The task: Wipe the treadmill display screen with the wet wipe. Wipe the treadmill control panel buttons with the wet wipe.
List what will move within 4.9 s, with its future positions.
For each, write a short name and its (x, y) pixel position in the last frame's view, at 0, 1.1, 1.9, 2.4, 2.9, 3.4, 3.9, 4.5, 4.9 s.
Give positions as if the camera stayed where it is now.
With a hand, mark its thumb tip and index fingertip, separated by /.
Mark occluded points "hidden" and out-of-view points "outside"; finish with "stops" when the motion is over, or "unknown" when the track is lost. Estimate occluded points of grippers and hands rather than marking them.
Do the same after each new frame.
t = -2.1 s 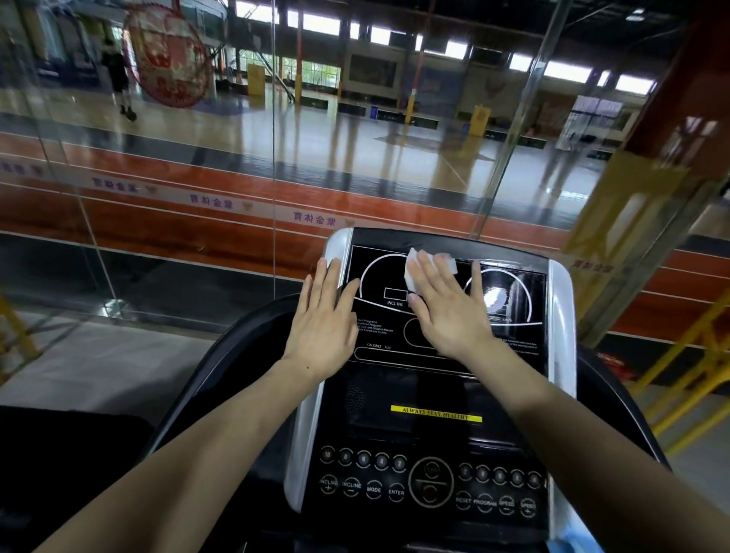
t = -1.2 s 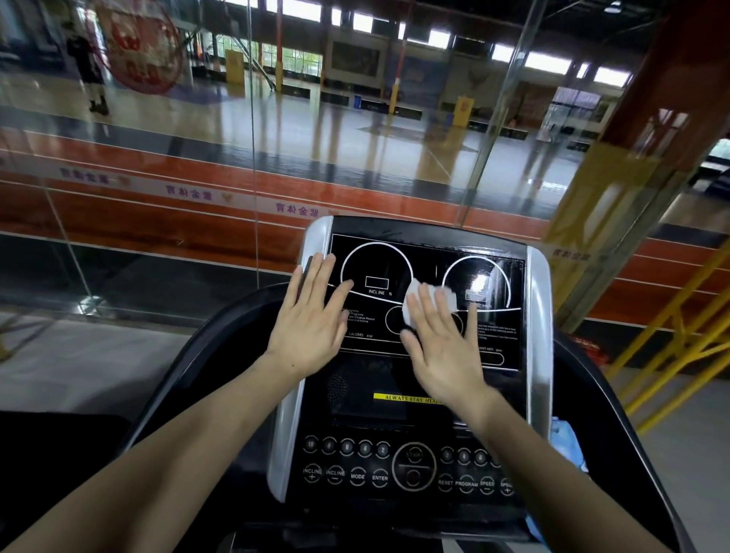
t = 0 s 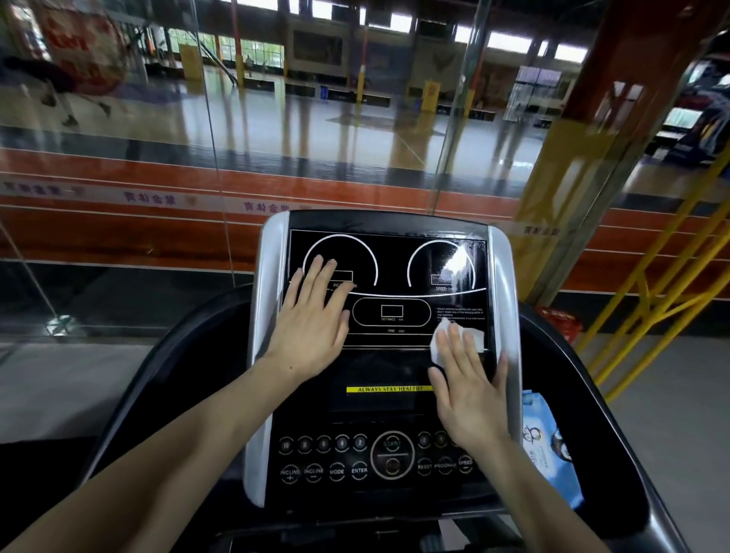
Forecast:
white wet wipe: (455, 342) (437, 341) (464, 313) (472, 320) (472, 255) (471, 344) (426, 356) (447, 360) (498, 461)
left hand: (342, 309)/(345, 280) (376, 290)/(379, 257) (398, 282)/(401, 248) (408, 283)/(411, 251) (403, 287)/(406, 256) (396, 321)/(400, 291) (357, 341)/(361, 310) (379, 376)/(373, 344) (432, 455)/(429, 435)
right hand: (436, 368)/(444, 332) (417, 369)/(426, 330) (441, 335)/(456, 298) (445, 341)/(469, 308) (456, 270)/(473, 245) (468, 364)/(469, 335) (433, 375)/(419, 349) (453, 373)/(441, 358) (495, 451)/(495, 435)

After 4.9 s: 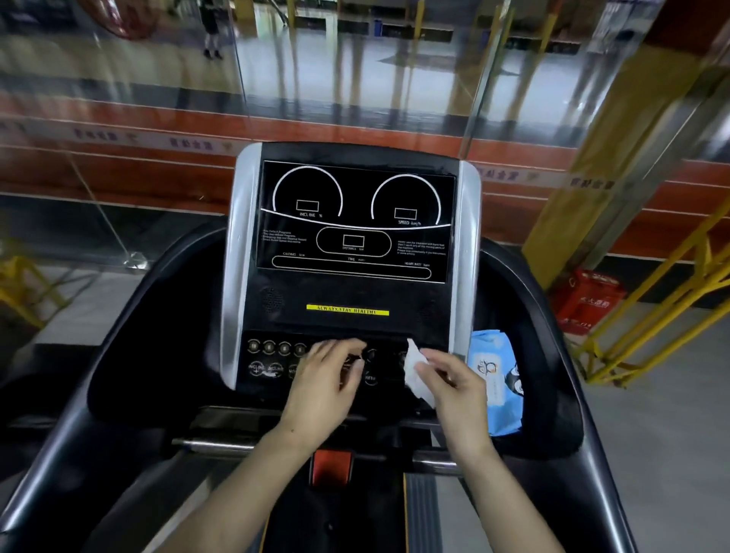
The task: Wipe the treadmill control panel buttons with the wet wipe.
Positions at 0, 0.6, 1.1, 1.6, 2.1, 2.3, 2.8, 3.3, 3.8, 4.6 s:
white wet wipe: (419, 373) (413, 414) (411, 415) (414, 414) (409, 404) (413, 418) (429, 425) (425, 425) (418, 427) (413, 409)
left hand: (359, 361)/(363, 346) (399, 399)/(402, 383) (389, 403)/(393, 387) (392, 401)/(395, 384) (405, 407)/(397, 385) (408, 406)/(400, 384) (402, 402)/(416, 391) (408, 408)/(412, 387) (399, 405)/(402, 408) (400, 395)/(405, 394)
right hand: (419, 365)/(420, 351) (427, 404)/(417, 398) (427, 415)/(437, 389) (423, 437)/(421, 407) (409, 427)/(412, 425) (424, 417)/(423, 425) (463, 391)/(463, 391) (444, 403)/(459, 383) (424, 421)/(427, 426) (423, 405)/(421, 392)

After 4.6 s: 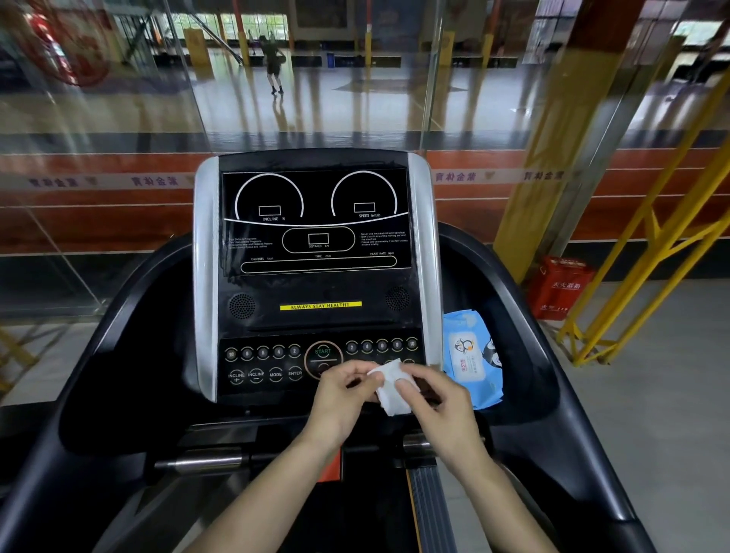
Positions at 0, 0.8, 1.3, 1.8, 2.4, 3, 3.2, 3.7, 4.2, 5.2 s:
white wet wipe: (392, 387) (426, 320) (409, 364) (409, 378) (399, 378) (386, 344) (384, 370) (370, 367) (355, 364) (327, 379)
left hand: (379, 377)/(384, 375) (372, 357)/(369, 321) (362, 364)/(351, 322) (354, 363)/(342, 324) (338, 360)/(325, 321) (339, 360)/(325, 321) (336, 362)/(325, 323) (315, 370)/(305, 327) (305, 376)/(295, 332) (286, 402)/(273, 362)
right hand: (401, 381)/(398, 368) (438, 334)/(436, 317) (393, 400)/(409, 360) (383, 416)/(401, 375) (375, 414)/(391, 370) (360, 378)/(379, 339) (360, 406)/(376, 363) (355, 405)/(360, 364) (354, 405)/(345, 362) (340, 410)/(317, 375)

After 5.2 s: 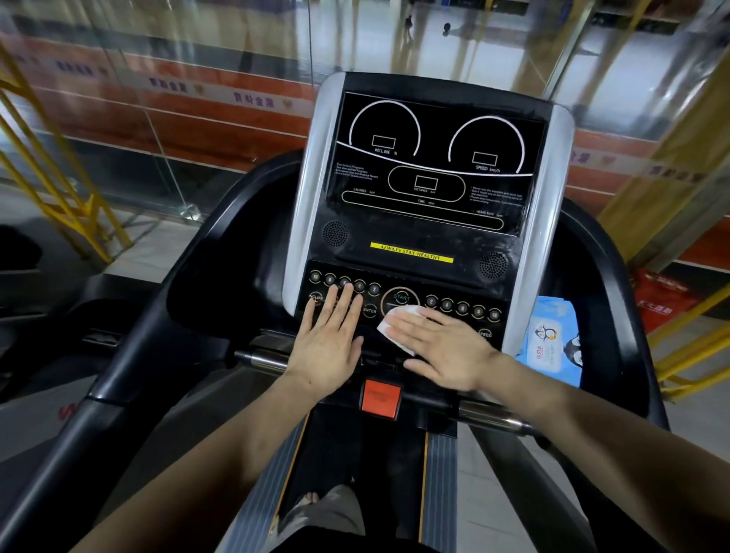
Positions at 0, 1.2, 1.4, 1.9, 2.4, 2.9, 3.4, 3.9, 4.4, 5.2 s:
white wet wipe: (400, 325) (370, 310) (369, 288) (360, 281) (346, 280) (327, 283) (317, 286) (311, 284) (325, 277) (349, 281)
left hand: (359, 334)/(354, 294) (328, 330)/(322, 291) (317, 324)/(313, 285) (300, 317)/(297, 278) (288, 312)/(288, 272) (272, 308)/(284, 267) stops
right hand: (407, 356)/(392, 319) (370, 347)/(362, 308) (370, 321)/(365, 284) (355, 311)/(357, 273) (336, 313)/(341, 274) (315, 317)/(318, 281) (304, 321)/(305, 284) (304, 323)/(302, 280) (318, 308)/(322, 268) (327, 305)/(345, 272)

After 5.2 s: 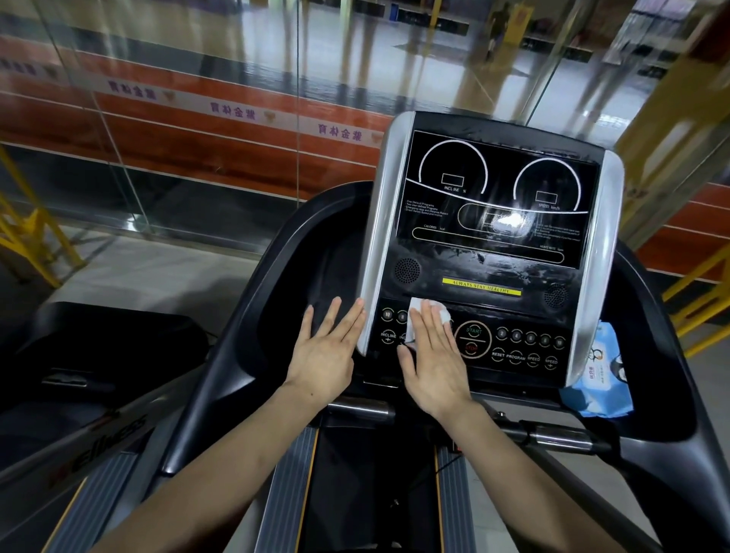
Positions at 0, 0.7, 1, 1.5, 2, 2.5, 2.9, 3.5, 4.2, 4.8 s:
white wet wipe: (427, 318) (409, 313) (455, 322) (553, 339) (562, 353) (493, 333) (412, 316) (440, 342) (565, 357) (487, 344)
left hand: (348, 349)/(362, 303) (362, 354)/(368, 309) (400, 357)/(411, 311) (480, 373)/(492, 328) (502, 387)/(504, 342) (421, 371)/(425, 327) (359, 364)/(360, 315) (391, 374)/(395, 324) (504, 395)/(512, 347) (413, 388)/(414, 342)
right hand: (407, 344)/(419, 308) (394, 343)/(403, 306) (442, 348)/(449, 314) (538, 363)/(546, 328) (544, 378)/(555, 346) (472, 360)/(483, 327) (394, 348)/(402, 311) (436, 374)/(431, 336) (545, 385)/(559, 349) (471, 374)/(478, 335)

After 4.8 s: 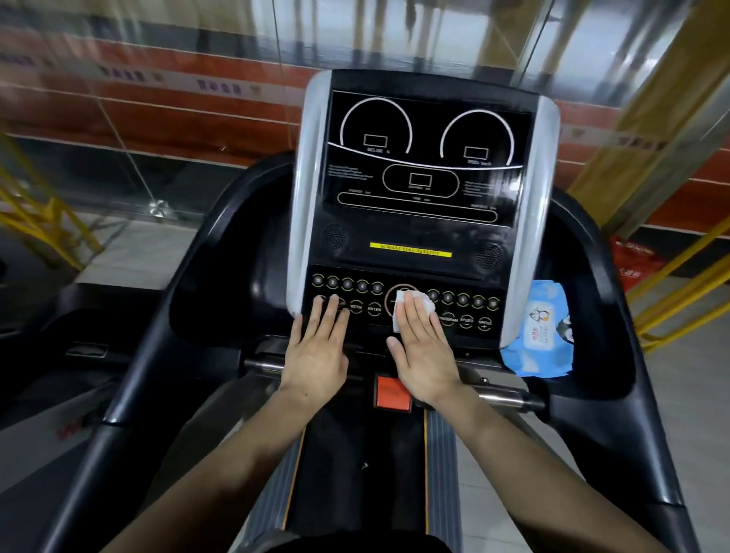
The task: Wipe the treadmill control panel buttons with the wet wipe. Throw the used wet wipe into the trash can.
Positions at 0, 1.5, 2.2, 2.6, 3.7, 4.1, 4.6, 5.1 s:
white wet wipe: (413, 307) (400, 325) (492, 337) (480, 335) (260, 515) outside hidden hidden
left hand: (338, 349)/(341, 306) (335, 365)/(331, 320) (411, 370)/(416, 326) (396, 379)/(402, 335) outside/(191, 517) outside unknown
right hand: (395, 335)/(405, 298) (403, 355)/(391, 319) (494, 366)/(484, 331) (506, 366)/(476, 327) (279, 516)/(265, 508) outside unknown

